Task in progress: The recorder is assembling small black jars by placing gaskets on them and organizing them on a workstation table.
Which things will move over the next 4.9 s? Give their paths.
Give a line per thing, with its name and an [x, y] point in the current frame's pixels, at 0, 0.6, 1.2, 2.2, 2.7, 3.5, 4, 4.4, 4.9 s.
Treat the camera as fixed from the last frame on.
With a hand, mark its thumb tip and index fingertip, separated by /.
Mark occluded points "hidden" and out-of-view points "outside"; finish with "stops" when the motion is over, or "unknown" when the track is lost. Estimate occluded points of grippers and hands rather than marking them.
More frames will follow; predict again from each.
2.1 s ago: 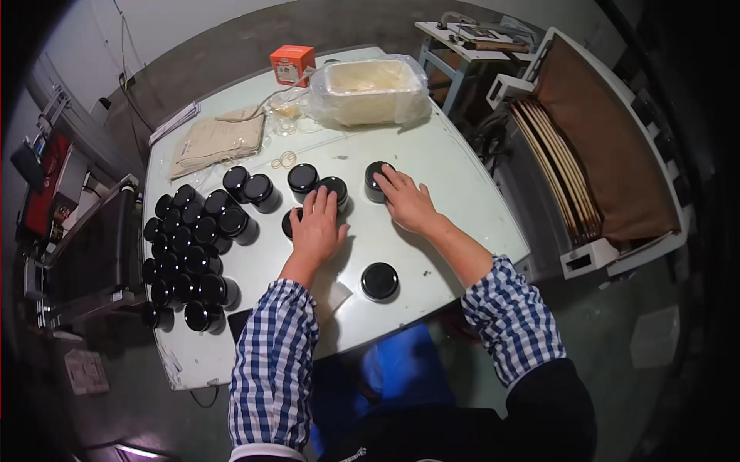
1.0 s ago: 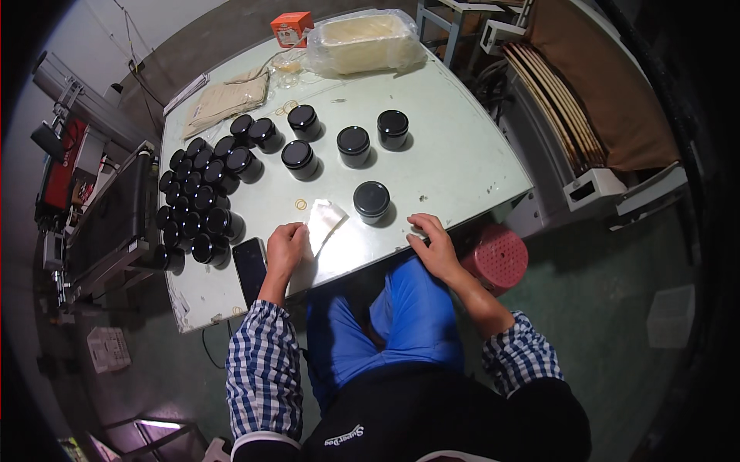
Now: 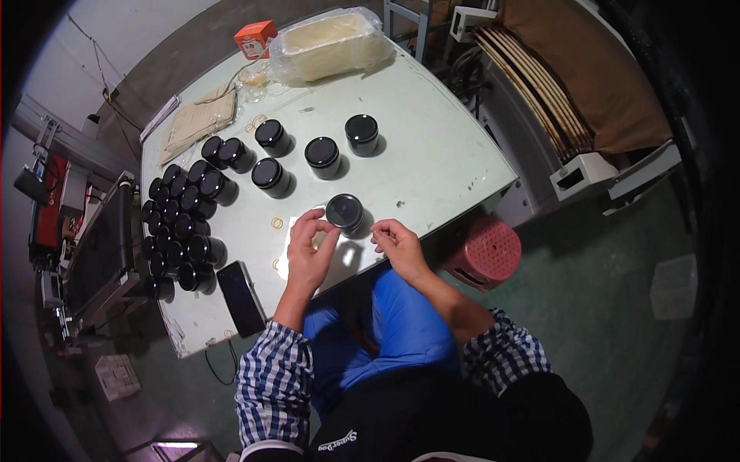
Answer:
small black jar: [345, 214] [349, 211] [339, 215] [422, 164] stops
small black jar: [362, 134] [362, 134] [362, 134] [362, 134] [368, 158] [374, 198] stops
clear plastic band: hidden hidden hidden hidden [295, 238] [347, 237] [384, 203] hidden hidden
left hand: [336, 232]/[329, 230] [359, 237]/[352, 203] [318, 248]/[295, 221] [290, 249]/[286, 247] [289, 238]/[293, 239] [329, 233]/[332, 236] [379, 215]/[376, 209] [383, 221]/[380, 192] [384, 229]/[378, 188]
right hand: [375, 233]/[370, 230] [374, 218]/[354, 194] [353, 243]/[331, 199] [412, 175]/[416, 129] [372, 171]/[367, 141] [355, 227]/[358, 230] [400, 201]/[397, 185] [398, 204]/[379, 181] [402, 208]/[385, 184]

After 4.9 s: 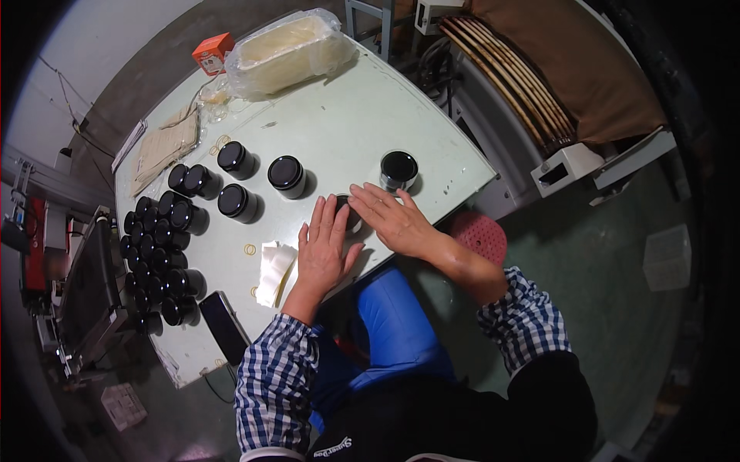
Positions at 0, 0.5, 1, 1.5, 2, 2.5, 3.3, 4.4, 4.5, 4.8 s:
small black jar: [348, 214] [346, 216] [339, 207] [355, 174] [371, 143] stops
small black jar: [287, 177] [287, 177] [287, 177] [287, 177] [309, 203] [325, 224] [328, 219] stops
clear plastic band: hidden hidden hidden hidden hidden [268, 262] [293, 267] hidden hidden hidden
left hand: [359, 246]/[347, 204] [355, 242]/[337, 200] [284, 281]/[267, 261] [281, 284]/[264, 269] [272, 275]/[266, 275] [259, 270]/[257, 272] [281, 270]/[284, 272] [342, 241]/[330, 209] [343, 243]/[332, 209] [346, 246]/[332, 207]
right hand: [374, 222]/[355, 199] [370, 224]/[350, 196] [349, 226]/[327, 185] [346, 161]/[336, 117] [316, 219]/[301, 186] [334, 238]/[315, 204] [301, 260]/[302, 261] [359, 223]/[337, 202] stops

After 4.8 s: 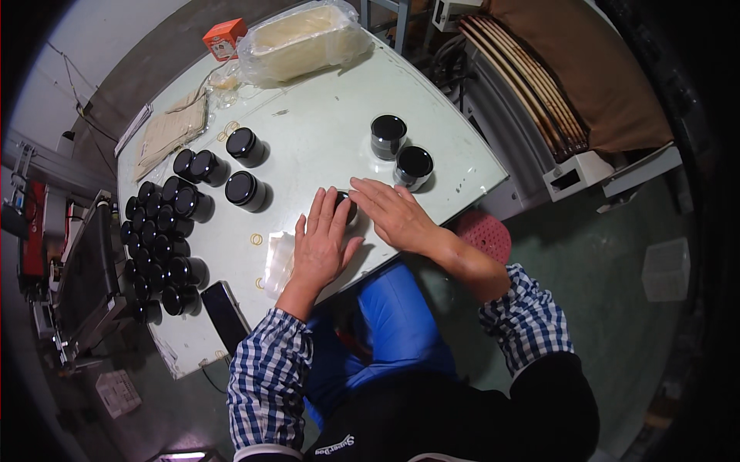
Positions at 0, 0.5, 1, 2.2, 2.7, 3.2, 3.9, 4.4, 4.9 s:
small black jar: [343, 209] [336, 213] [336, 219] [347, 139] stops
small black jar: [244, 191] [244, 191] [244, 191] [243, 190] [316, 205] [335, 220] [335, 220] [338, 218] [340, 216]
clear plastic band: hidden hidden hidden hidden [272, 258] [304, 258] [337, 233] hidden hidden
left hand: [356, 240]/[344, 199] [343, 241]/[314, 197] [291, 266]/[259, 235] [272, 270]/[270, 274] [263, 263]/[265, 265] [297, 259]/[300, 256] [318, 236]/[315, 235] [352, 236]/[348, 220] [355, 248]/[343, 207]
right hand: [376, 218]/[354, 193] [373, 225]/[344, 195] [352, 246]/[322, 204] [251, 211]/[240, 171] [323, 222]/[313, 182] [308, 247]/[304, 249] [361, 219]/[360, 208] [363, 221]/[341, 199] [370, 222]/[352, 201]

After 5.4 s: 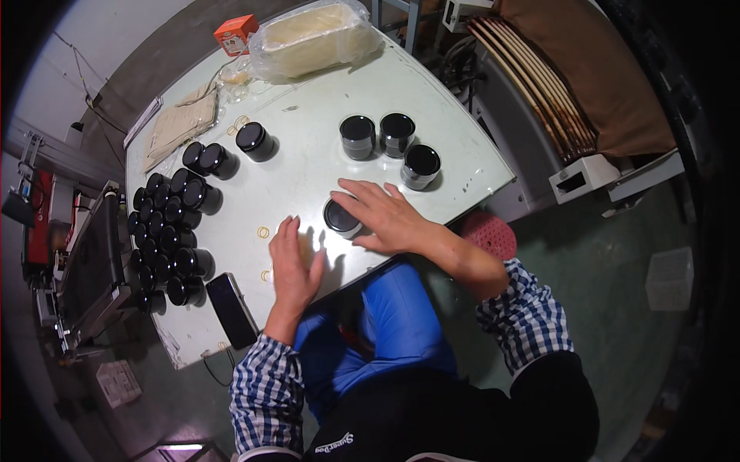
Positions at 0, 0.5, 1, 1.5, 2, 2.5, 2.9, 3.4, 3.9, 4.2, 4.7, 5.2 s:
small black jar: [342, 216] [369, 170] [378, 160] stops
small black jar: [254, 141] [254, 141] [251, 142] [297, 180] [332, 212] [331, 211] [331, 211] [335, 210] [337, 208] [330, 212] [320, 200] [322, 184]
clear plastic band: hidden hidden hidden hidden [279, 248] [296, 256] [322, 226] hidden hidden hidden hidden hidden
left hand: [321, 251]/[297, 220] [286, 273]/[269, 254] [285, 267]/[275, 262] [283, 264]/[279, 268] [272, 258]/[271, 256] [291, 265]/[291, 265] [305, 238]/[305, 236] [348, 225]/[344, 215] [349, 236]/[336, 199] [336, 237]/[310, 202] [287, 274]/[271, 262] [279, 265]/[276, 268]
right hand: [362, 235]/[339, 194] [376, 187]/[364, 150] [260, 157]/[255, 128] [305, 193]/[292, 160] [327, 250]/[316, 214] [303, 254]/[305, 255] [342, 222]/[341, 216] [358, 214]/[337, 193] [367, 211]/[349, 193] [362, 222]/[333, 195] [334, 217]/[305, 184] [320, 189]/[299, 157]

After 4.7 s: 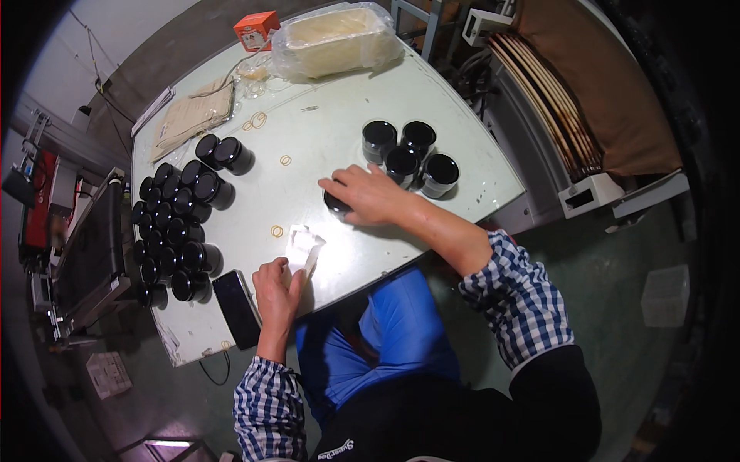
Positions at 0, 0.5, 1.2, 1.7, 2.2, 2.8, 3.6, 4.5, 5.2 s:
small black jar: [340, 201] [343, 185] [348, 161] stops
small black jar: [232, 155] [232, 155] [232, 152] [309, 196] [350, 222] stops
clear plastic band: hidden hidden [276, 276] [278, 276] [315, 254] [342, 261] hidden hidden hidden
left hand: [300, 274]/[284, 261] [291, 264]/[287, 267] [270, 284]/[268, 283] [270, 275]/[269, 275] [310, 264]/[310, 262] [321, 262]/[324, 265] [362, 236]/[355, 227] [363, 246]/[355, 207] [360, 248]/[338, 207]
right hand: [352, 219]/[325, 184] [340, 190]/[322, 157] [236, 169]/[230, 141] [311, 210]/[295, 177] [340, 247]/[335, 219] [354, 252]/[355, 252] [373, 231]/[361, 202] [381, 233]/[365, 205] [375, 240]/[363, 203]

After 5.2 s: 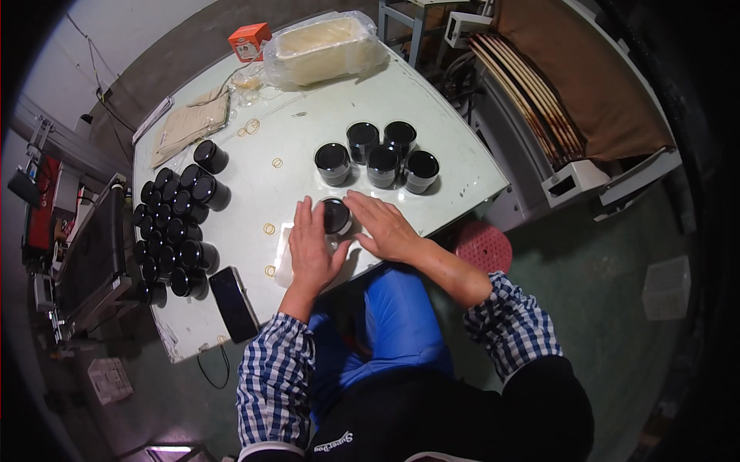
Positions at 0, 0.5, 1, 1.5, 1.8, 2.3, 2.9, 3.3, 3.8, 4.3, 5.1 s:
small black jar: [332, 163] [332, 163] [332, 163] [343, 129] [340, 120] stops
small black jar: [334, 218] [331, 218] [317, 193] [338, 165] [333, 155] stops
small black jar: [209, 191] [209, 191] [209, 191] [209, 191] [206, 192] [262, 178] [275, 178] [275, 178] [275, 178] [275, 177] [274, 197]
clear plastic band: hidden hidden hidden hidden hidden hidden [294, 242] [286, 235] [297, 246] [266, 204] [283, 198]
left hand: [347, 243]/[324, 203] [319, 271]/[282, 238] [286, 290]/[253, 265] [253, 268]/[231, 247] [225, 217]/[205, 195] [274, 203]/[263, 177] [295, 251]/[288, 254] [278, 244]/[278, 244] [282, 243]/[285, 245] [255, 200]/[258, 200] [282, 206]/[279, 198]
right hand: [361, 236]/[348, 200] [340, 241]/[323, 192] [325, 212]/[312, 176] [341, 181]/[330, 146] [341, 173]/[331, 134] [323, 253]/[311, 224] [322, 252]/[317, 221] [317, 245]/[316, 219] [303, 239]/[302, 241] [291, 188]/[289, 159] [299, 207]/[281, 175]

